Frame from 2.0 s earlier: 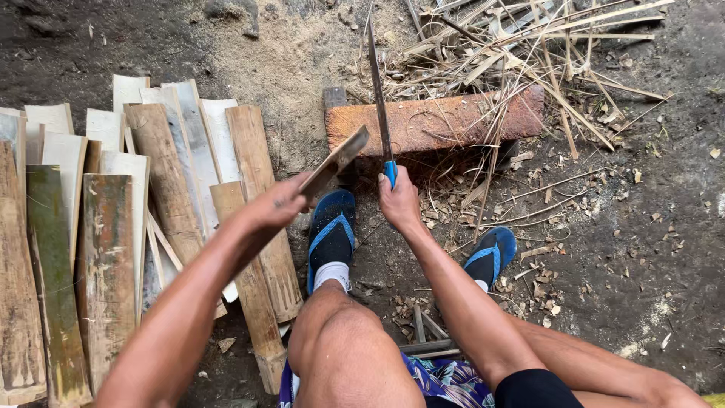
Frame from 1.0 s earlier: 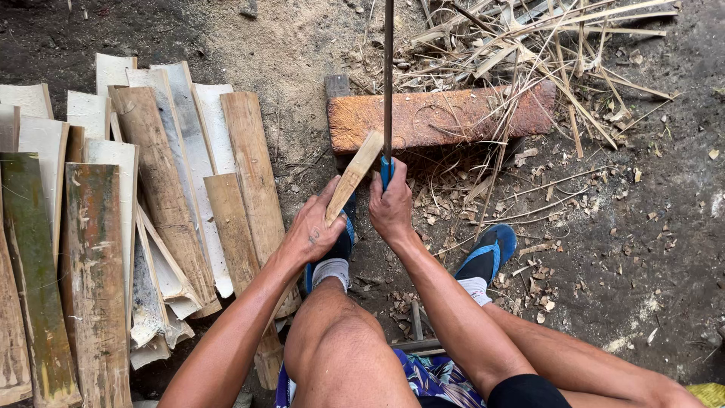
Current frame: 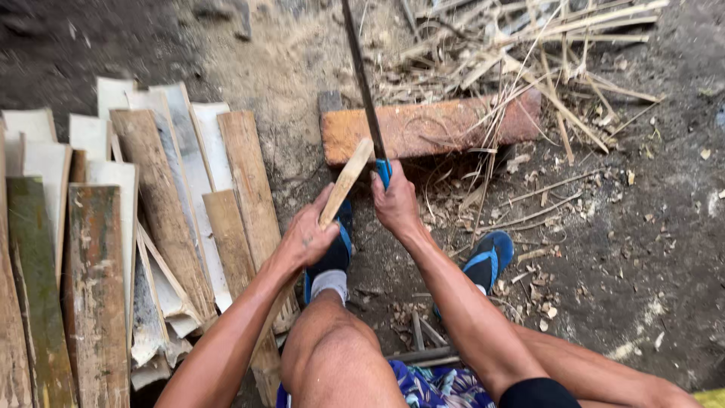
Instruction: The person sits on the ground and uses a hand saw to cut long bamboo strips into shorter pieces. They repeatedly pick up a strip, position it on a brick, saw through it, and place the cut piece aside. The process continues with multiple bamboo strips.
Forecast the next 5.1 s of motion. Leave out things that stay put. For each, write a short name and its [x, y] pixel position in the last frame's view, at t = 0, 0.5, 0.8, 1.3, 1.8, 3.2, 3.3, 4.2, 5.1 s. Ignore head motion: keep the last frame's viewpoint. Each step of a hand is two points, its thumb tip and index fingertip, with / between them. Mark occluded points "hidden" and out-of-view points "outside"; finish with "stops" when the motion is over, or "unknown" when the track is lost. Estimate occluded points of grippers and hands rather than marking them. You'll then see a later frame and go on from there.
machete with blue handle: [365, 91] [349, 94] [337, 91] [356, 93] [336, 92] [349, 82] [343, 101] [350, 105] [356, 114]
split bamboo slat: [341, 190] [335, 190] [325, 185] [202, 182] [199, 173] [209, 168] [202, 173] [312, 164] [292, 206]
left hand: [332, 223]/[327, 177] [325, 223]/[324, 171] [309, 222]/[311, 171] [282, 169]/[293, 134] [280, 164]/[300, 131] [279, 148]/[305, 127] [274, 150]/[305, 130] [320, 202]/[294, 141] [307, 204]/[308, 176]
right hand: [374, 169]/[382, 169] [380, 170]/[388, 168] [383, 176]/[389, 177] [383, 169]/[392, 166] [384, 163]/[393, 155] [394, 151]/[401, 151] [394, 154]/[401, 154] [377, 177]/[388, 173] [377, 190]/[382, 181]

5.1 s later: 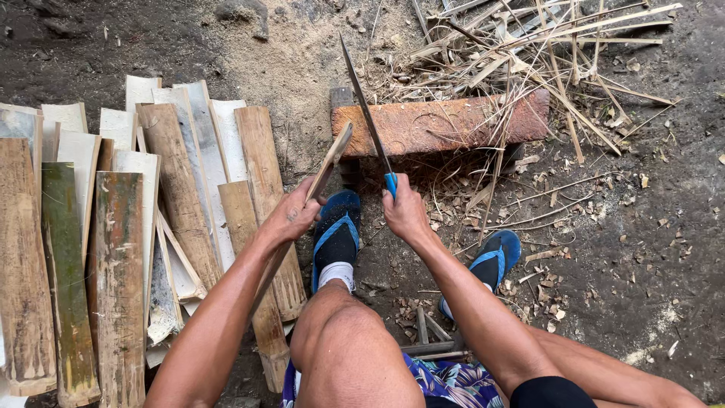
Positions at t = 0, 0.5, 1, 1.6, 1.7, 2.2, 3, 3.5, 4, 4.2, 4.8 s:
machete with blue handle: [367, 116] [356, 99] [353, 99] [355, 109] [356, 105] [391, 125] [393, 131] [372, 102] [371, 100] [396, 83] [402, 87]
split bamboo slat: [304, 204] [321, 190] [325, 190] [320, 189] [323, 190] [309, 174] [264, 62] [245, 70] [238, 67] [236, 65] [218, 123]
left hand: [318, 202]/[319, 175] [315, 212]/[321, 188] [315, 211]/[319, 186] [316, 208]/[321, 184] [316, 210]/[321, 183] [316, 203]/[288, 158] [333, 123]/[316, 58] [315, 117]/[295, 65] [321, 113]/[294, 65] [321, 113]/[293, 64] [334, 137]/[301, 92]
right hand: [387, 189]/[391, 181] [365, 174]/[373, 162] [362, 175]/[370, 162] [364, 176]/[372, 169] [367, 178]/[375, 170] [401, 201]/[405, 196] [403, 202]/[409, 192] [397, 173]/[403, 168] [397, 171]/[403, 166] [406, 162]/[412, 156] [408, 171]/[415, 165]

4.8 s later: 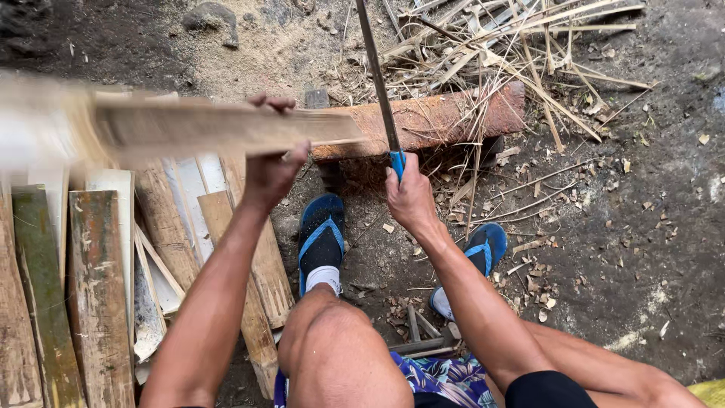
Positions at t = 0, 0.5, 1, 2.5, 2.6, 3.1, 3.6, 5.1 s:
machete with blue handle: [379, 86] [346, 99] [350, 106] [339, 102] [343, 90] [358, 83] [356, 91] [383, 85]
split bamboo slat: [193, 128] [266, 240] [272, 243] [194, 127] [196, 129] [195, 124] [195, 150] [334, 182]
left hand: [312, 138]/[276, 94] [336, 179]/[305, 158] [342, 183]/[309, 160] [253, 124]/[240, 118] [252, 126]/[238, 121] [257, 128]/[244, 121] [263, 137]/[257, 136] [315, 218]/[314, 177]
right hand: [390, 170]/[397, 163] [372, 168]/[379, 160] [371, 174]/[383, 169] [388, 161]/[397, 163] [388, 159]/[397, 163] [389, 161]/[394, 158] [386, 161]/[395, 160] [373, 168]/[380, 164]

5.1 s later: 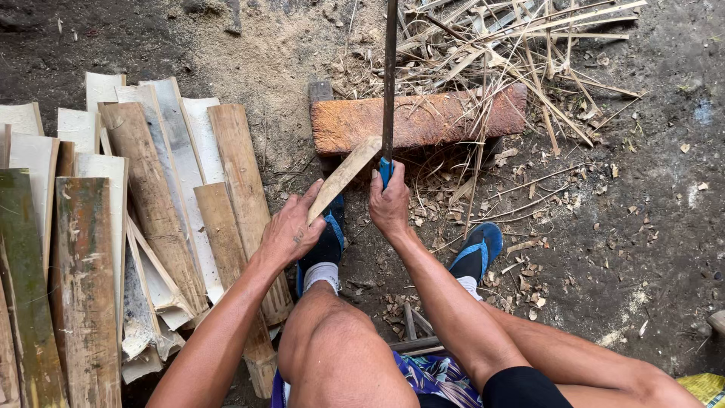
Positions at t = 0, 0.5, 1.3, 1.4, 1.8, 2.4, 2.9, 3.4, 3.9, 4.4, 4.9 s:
machete with blue handle: [389, 88] [390, 86] [366, 87] [360, 90] [355, 84] [384, 114] [434, 126] [445, 137] [382, 125] [348, 109] [351, 102]
split bamboo slat: [338, 185] [336, 188] [332, 176] [337, 187] [333, 178] [291, 206] [382, 131] [355, 130] [309, 192] [312, 179] [313, 183]
left hand: [319, 222]/[317, 180] [318, 226]/[317, 180] [319, 224]/[316, 177] [317, 221]/[315, 175] [317, 228]/[319, 183] [320, 212]/[324, 164] [352, 178]/[359, 127] [340, 166]/[342, 127] [300, 209]/[307, 182] stops
right hand: [376, 171]/[383, 167] [375, 170]/[380, 168] [383, 166]/[387, 167] [382, 168]/[388, 166] [387, 174]/[388, 167] [397, 193]/[405, 192] [432, 209]/[439, 209] [438, 219]/[444, 221] [382, 205]/[394, 195] [355, 169]/[362, 166] [362, 177]/[370, 176]

